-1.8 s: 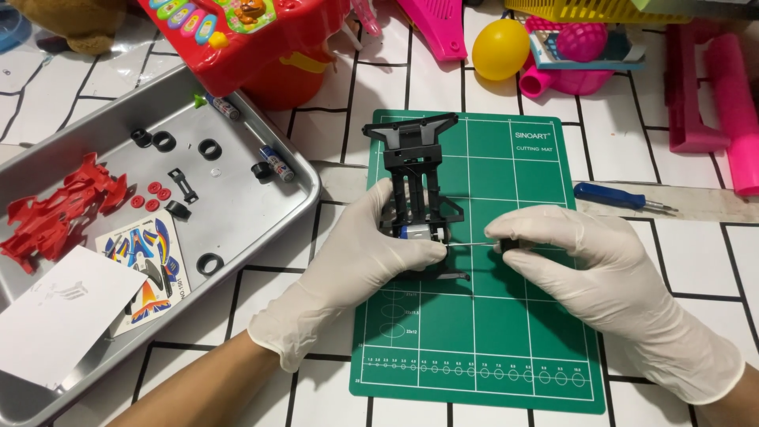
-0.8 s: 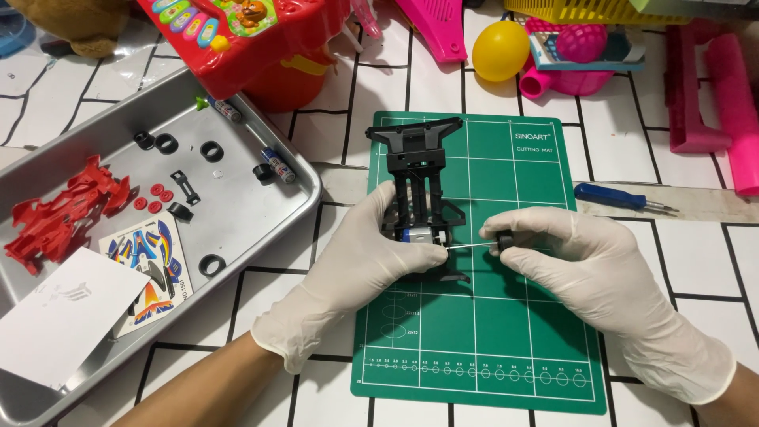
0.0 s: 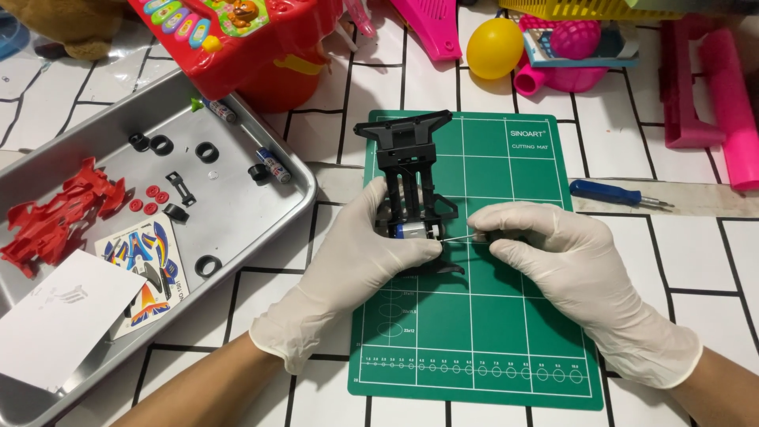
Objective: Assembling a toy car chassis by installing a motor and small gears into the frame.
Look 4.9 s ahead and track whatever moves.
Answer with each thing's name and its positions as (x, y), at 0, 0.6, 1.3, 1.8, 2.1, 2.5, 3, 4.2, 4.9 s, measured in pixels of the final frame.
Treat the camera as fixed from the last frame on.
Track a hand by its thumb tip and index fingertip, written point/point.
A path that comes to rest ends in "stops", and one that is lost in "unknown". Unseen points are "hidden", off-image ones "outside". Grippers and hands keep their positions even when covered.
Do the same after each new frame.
black wheel with metal axle: (489, 236) (485, 242) (483, 246) (477, 248) (477, 250) (475, 250) (480, 232) (473, 247) (468, 248)
left hand: (441, 245)/(426, 198) (440, 247)/(425, 201) (440, 246)/(424, 194) (443, 248)/(426, 205) (445, 250)/(428, 205) (445, 251)/(428, 204) (441, 245)/(430, 206) stops
right hand: (491, 248)/(479, 221) (483, 250)/(476, 231) (479, 256)/(471, 234) (478, 255)/(468, 234) (477, 259)/(464, 241) (475, 259)/(462, 240) (484, 250)/(476, 213) (474, 261)/(470, 232) (466, 269)/(469, 232)

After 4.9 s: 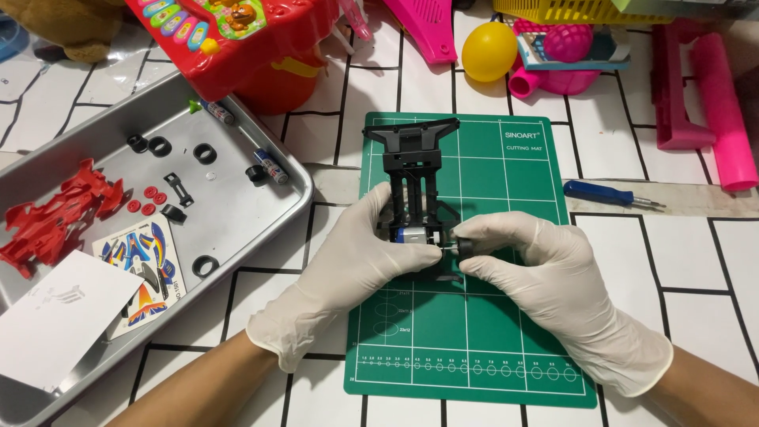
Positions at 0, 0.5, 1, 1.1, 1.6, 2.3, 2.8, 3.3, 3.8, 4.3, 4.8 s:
black toy car chassis with motor: (414, 199) (416, 200) (415, 199) (415, 198) (417, 198) (417, 201) (418, 202) (418, 198) (449, 204) (469, 207) (479, 199)
black wheel with metal axle: (464, 248) (459, 251) (456, 253) (456, 252) (459, 248) (458, 252) (456, 252) (457, 247) (475, 252) (494, 257) (506, 247)
left hand: (443, 252)/(428, 211) (442, 251)/(430, 212) (443, 251)/(428, 210) (444, 250)/(428, 209) (410, 207)/(385, 181) (441, 254)/(426, 217) (445, 252)/(424, 217) (445, 246)/(430, 211) (453, 247)/(456, 208) (456, 252)/(460, 200) (370, 224)/(381, 191)
right hand: (462, 269)/(464, 232) (457, 270)/(461, 237) (458, 268)/(459, 235) (457, 267)/(458, 233) (460, 264)/(461, 233) (459, 268)/(458, 237) (459, 266)/(457, 237) (464, 260)/(460, 236) (479, 253)/(469, 172) (454, 258)/(462, 189) (469, 239)/(469, 200)

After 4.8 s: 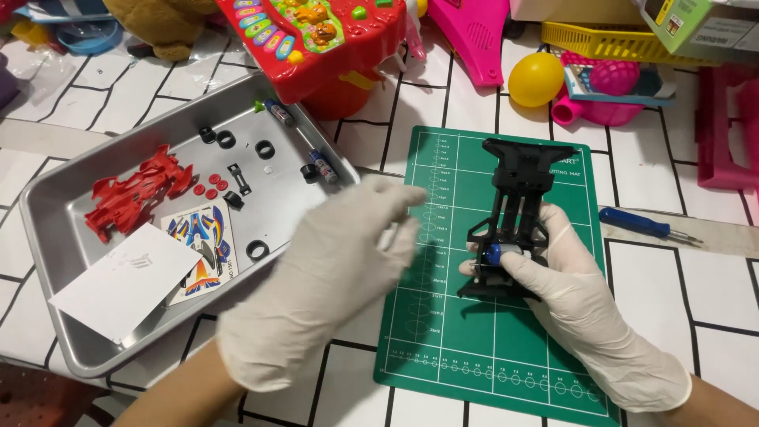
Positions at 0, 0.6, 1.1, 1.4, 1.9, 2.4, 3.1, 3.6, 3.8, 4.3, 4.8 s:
black toy car chassis with motor: (516, 215) (515, 213) (529, 204) (556, 193) (545, 198) (545, 200) (538, 201) stops
black wheel with metal axle: (538, 263) hidden hidden hidden (563, 247) (562, 249) stops
small black wheel hub: (234, 200) (239, 198) (455, 232) (498, 205) (490, 236) (488, 238) (488, 243) stops
left hand: (414, 225)/(426, 197) (228, 206)/(228, 194) (446, 244)/(447, 236) (493, 220)/(503, 189) (487, 251)/(493, 223) (487, 254)/(492, 225) (488, 259)/(490, 229) (489, 263)/(488, 234) stops
right hand: (504, 252)/(506, 215) (507, 243)/(503, 207) (522, 235)/(516, 197) (531, 225)/(540, 181) (523, 235)/(536, 190) (523, 234)/(539, 192) (521, 237)/(529, 193) (519, 240)/(528, 197) stops

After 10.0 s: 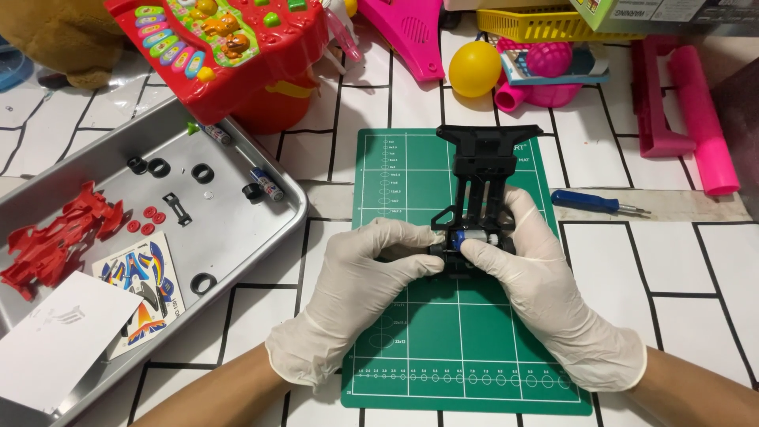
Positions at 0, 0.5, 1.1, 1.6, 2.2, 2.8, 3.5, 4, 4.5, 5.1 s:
black rubber tire: (203, 173) (203, 173) (203, 173) (203, 173) (203, 173) (213, 178) (215, 188) (274, 190) (431, 245) (435, 251)
left hand: (441, 267)/(432, 240) (441, 273)/(430, 246) (436, 277)/(430, 258) (440, 277)/(432, 252) (441, 285)/(424, 243) (222, 191)/(219, 165) (221, 204)/(230, 192) (284, 208)/(282, 179) (432, 262)/(440, 227) (439, 274)/(437, 218)
right hand: (467, 241)/(471, 193) (461, 246)/(468, 201) (460, 251)/(468, 204) (461, 248)/(467, 202) (467, 241)/(469, 197) (505, 209)/(474, 192) (480, 228)/(473, 189) (456, 255)/(470, 190) (457, 249)/(476, 192) (451, 256)/(472, 193)

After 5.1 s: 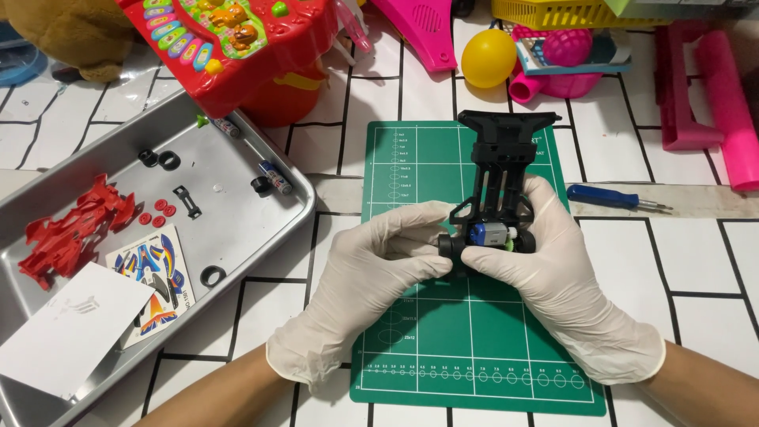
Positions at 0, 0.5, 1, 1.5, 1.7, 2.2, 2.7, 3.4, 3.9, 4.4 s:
black toy car chassis with motor: (499, 191) (496, 194) (499, 198) (494, 200) (496, 200) (498, 202) (496, 203) (498, 202) (494, 207) (492, 209)
black wheel with metal axle: (525, 242) (524, 246) (527, 249) (524, 251) (526, 251) (526, 254) stops
left hand: (450, 270)/(448, 213) (447, 272)/(444, 234) (450, 275)/(448, 238) (449, 278)/(444, 243) (449, 274)/(446, 239) (450, 279)/(444, 243) (451, 278)/(444, 245) (453, 272)/(443, 229) (452, 274)/(443, 242) (449, 276)/(441, 250)
right hand: (463, 251)/(485, 188) (459, 253)/(485, 190) (457, 258)/(485, 191) (455, 261)/(482, 194) (457, 260)/(483, 194) (456, 263)/(484, 193) (455, 262)/(482, 198) (456, 256)/(483, 192) (453, 262)/(478, 201) (452, 268)/(477, 203)

